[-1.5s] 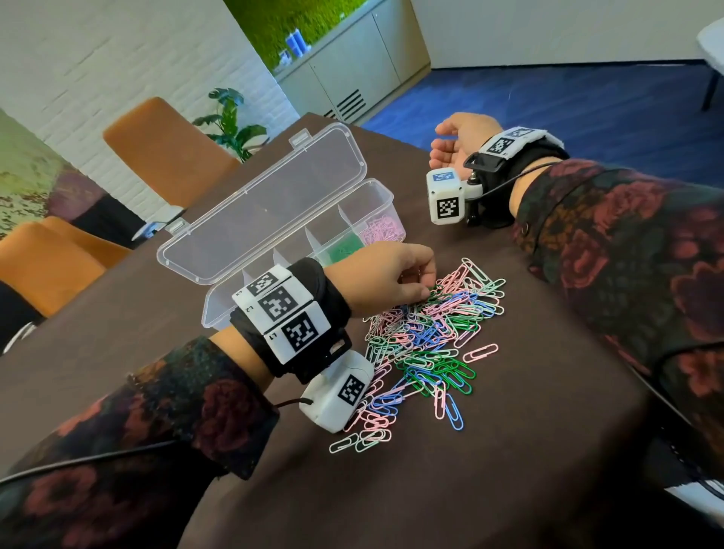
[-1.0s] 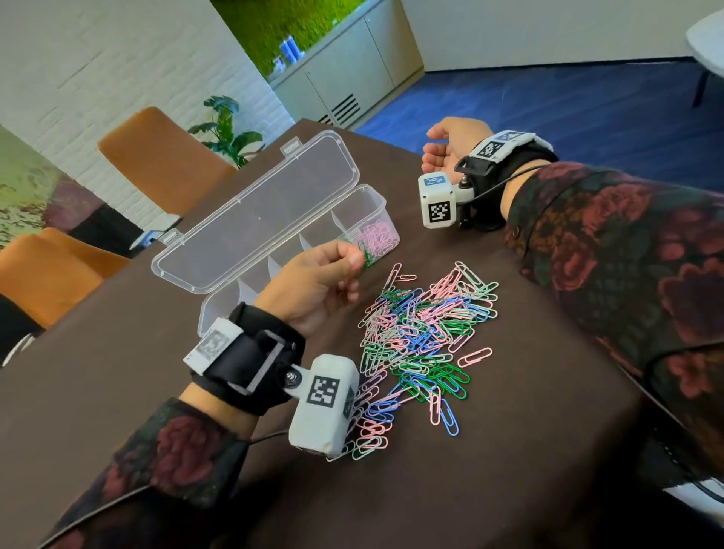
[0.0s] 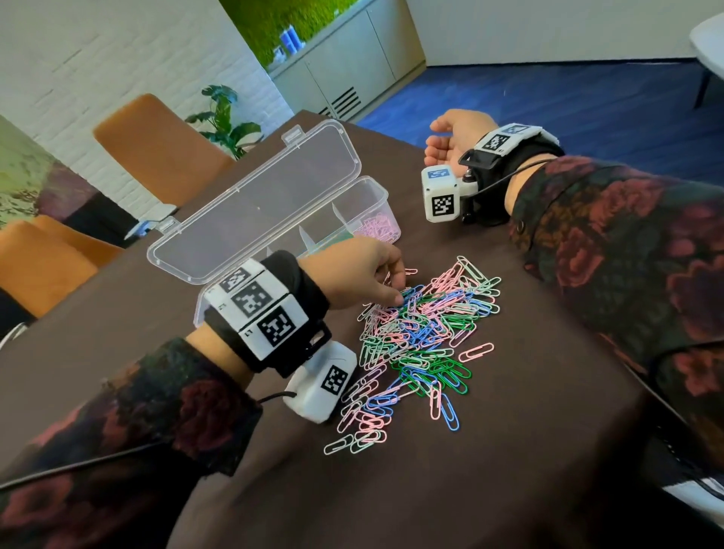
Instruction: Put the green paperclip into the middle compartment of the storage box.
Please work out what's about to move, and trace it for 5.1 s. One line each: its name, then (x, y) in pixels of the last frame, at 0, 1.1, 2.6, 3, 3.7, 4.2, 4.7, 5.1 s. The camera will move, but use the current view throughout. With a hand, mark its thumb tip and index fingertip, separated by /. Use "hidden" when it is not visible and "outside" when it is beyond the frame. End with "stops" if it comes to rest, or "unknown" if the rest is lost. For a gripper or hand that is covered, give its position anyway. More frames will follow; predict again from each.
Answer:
small bunch of green paperclips: hidden (352, 270) hidden (423, 275) (305, 210) hidden hidden hidden
left hand: (402, 295)/(398, 285) (371, 249)/(372, 246) (398, 255)/(394, 256) (415, 278)/(411, 274) (298, 212)/(296, 213) (295, 170)/(306, 192) (120, 259)/(128, 265) (175, 311)/(186, 315)
right hand: (437, 130)/(432, 136) (435, 134)/(431, 138) (436, 133)/(432, 137) (435, 132)/(431, 135) (436, 133)/(431, 136) (436, 132)/(431, 134) (434, 125)/(432, 129) (345, 156)/(342, 149)

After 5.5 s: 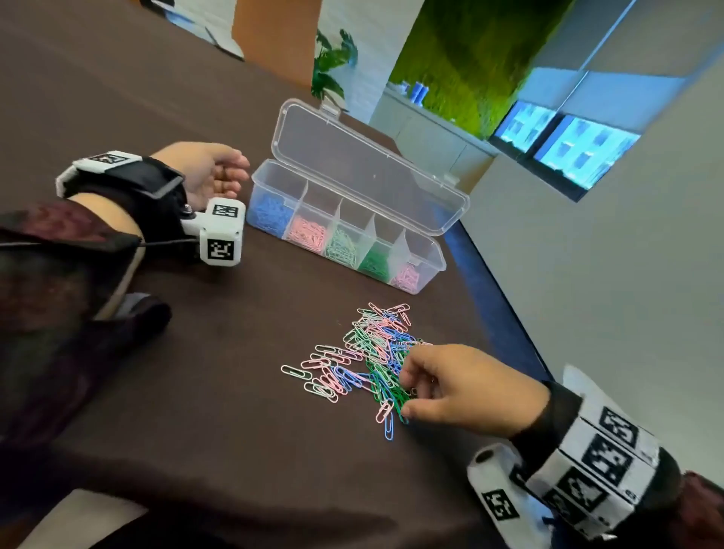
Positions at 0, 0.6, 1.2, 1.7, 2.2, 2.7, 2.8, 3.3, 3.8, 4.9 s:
bunch of green paperclips: (395, 392) (395, 392) (395, 392) (395, 392) (418, 366) (463, 301) (461, 318) hidden hidden (421, 373)
right hand: (394, 406)/(398, 387) (417, 368)/(426, 368) (446, 293)/(432, 292) (396, 400)/(413, 397) (412, 372)/(430, 374) (475, 309)/(448, 279) (479, 314)/(448, 284) (425, 374)/(429, 370) (432, 365)/(437, 369) (417, 376)/(418, 369)

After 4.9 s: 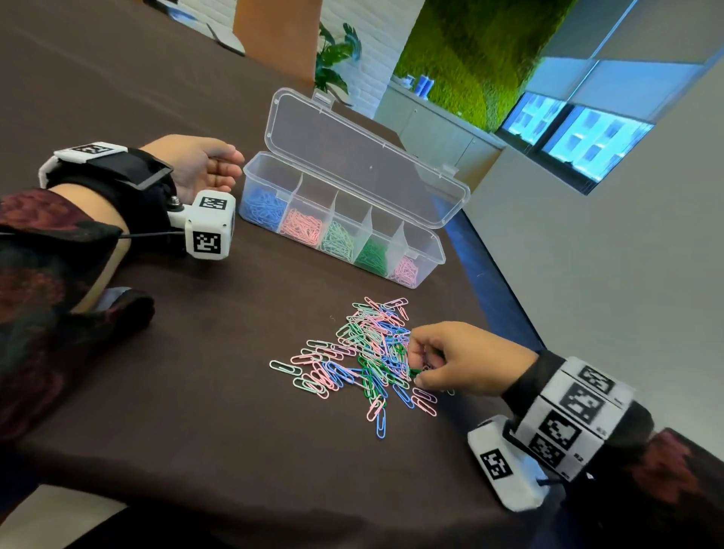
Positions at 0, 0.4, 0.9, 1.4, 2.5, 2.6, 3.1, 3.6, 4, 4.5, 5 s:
bunch of green paperclips: (417, 371) (460, 326) hidden hidden hidden hidden (424, 314) (413, 322) hidden hidden hidden
right hand: (414, 375)/(415, 368) (454, 319)/(458, 315) (369, 362)/(365, 354) (401, 344)/(382, 352) (366, 389)/(357, 381) (367, 386)/(366, 380) (403, 334)/(389, 318) (402, 313)/(411, 319) (382, 388)/(375, 375) (385, 392)/(377, 380) (381, 396)/(379, 381)

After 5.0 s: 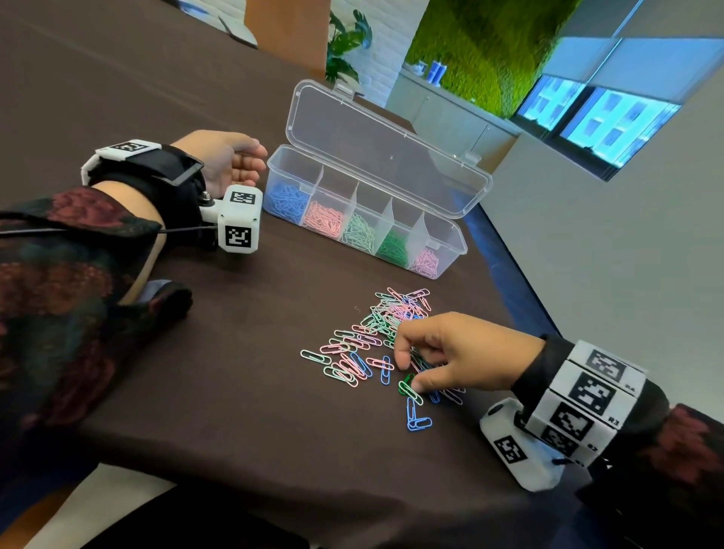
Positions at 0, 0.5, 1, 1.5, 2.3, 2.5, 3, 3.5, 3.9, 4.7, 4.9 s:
bunch of green paperclips: hidden hidden hidden hidden hidden hidden hidden (373, 330) (413, 263) hidden hidden
right hand: (407, 385)/(405, 370) (438, 264)/(454, 264) (406, 172)/(408, 191) (421, 275)/(413, 271) (370, 330)/(381, 326) (375, 327)/(380, 325) (374, 329)/(378, 325) (380, 330)/(384, 325) (405, 277)/(399, 252) (393, 344)/(390, 333) (399, 342)/(400, 340)

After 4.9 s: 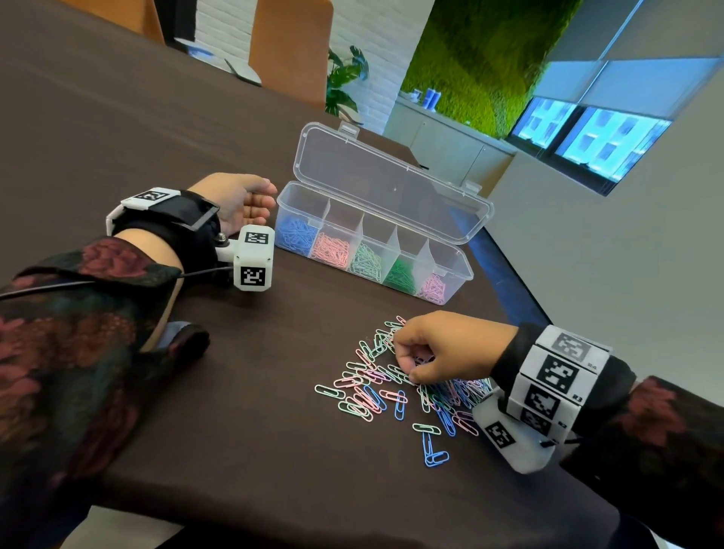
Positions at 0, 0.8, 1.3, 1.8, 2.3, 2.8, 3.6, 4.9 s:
bunch of green paperclips: hidden hidden (441, 295) (438, 295) (434, 294) (430, 293) (450, 379) hidden
right hand: (410, 372)/(412, 370) (426, 362)/(415, 365) (442, 302)/(447, 287) (407, 344)/(407, 340) (403, 343)/(406, 342) (432, 306)/(442, 292) (429, 390)/(433, 390) (445, 378)/(447, 367)

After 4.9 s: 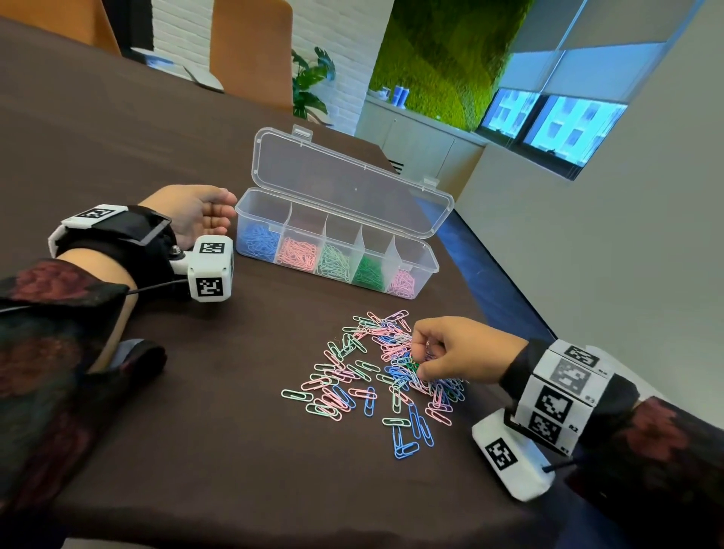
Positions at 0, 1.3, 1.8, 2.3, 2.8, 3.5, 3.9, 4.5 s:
bunch of green paperclips: hidden hidden hidden (439, 318) (466, 336) hidden hidden (463, 329)
right hand: (416, 370)/(417, 359) (417, 352)/(419, 356) (407, 358)/(416, 353) (420, 339)/(428, 333) (446, 338)/(448, 330) (464, 365)/(465, 364) (443, 372)/(455, 373) (458, 316)/(436, 310)

